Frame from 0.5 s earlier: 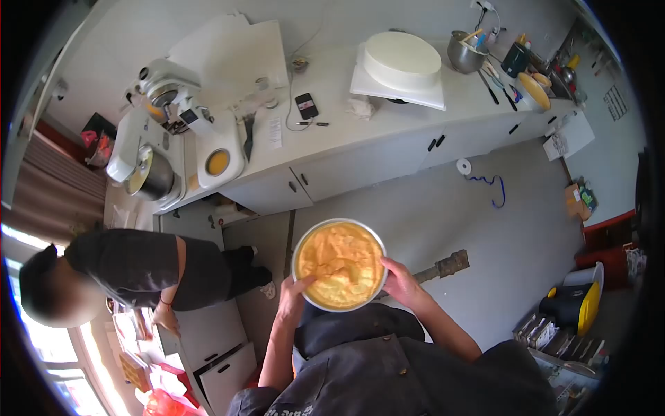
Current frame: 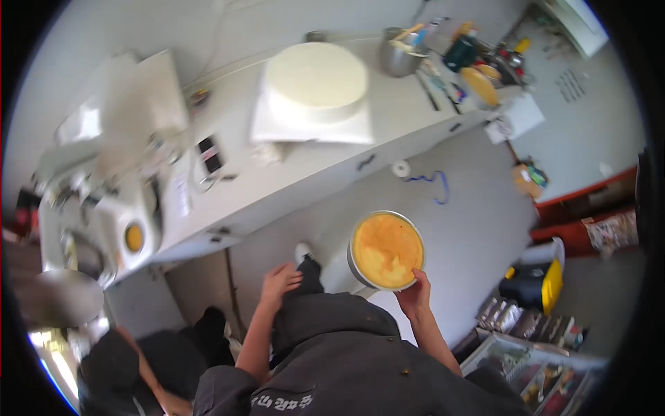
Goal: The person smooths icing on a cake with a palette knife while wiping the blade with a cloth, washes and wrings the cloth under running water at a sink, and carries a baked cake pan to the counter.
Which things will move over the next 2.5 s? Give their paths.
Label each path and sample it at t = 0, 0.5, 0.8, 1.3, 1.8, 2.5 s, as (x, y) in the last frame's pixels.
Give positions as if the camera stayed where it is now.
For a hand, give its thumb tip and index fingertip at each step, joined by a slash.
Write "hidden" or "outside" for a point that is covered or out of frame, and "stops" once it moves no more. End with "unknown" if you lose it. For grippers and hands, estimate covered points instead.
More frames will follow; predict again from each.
round metal pan with golden baked cake: (387, 251) (432, 124) (413, 99) (409, 104) (409, 104) hidden
left hand: (290, 265)/(290, 264) (261, 282)/(262, 283) (331, 280)/(324, 282) (355, 269)/(356, 268) unknown
right hand: (417, 270)/(406, 257) (445, 146)/(440, 152) (429, 116)/(423, 123) (404, 186)/(401, 187) (358, 215)/(353, 211) (234, 294)/(236, 292)

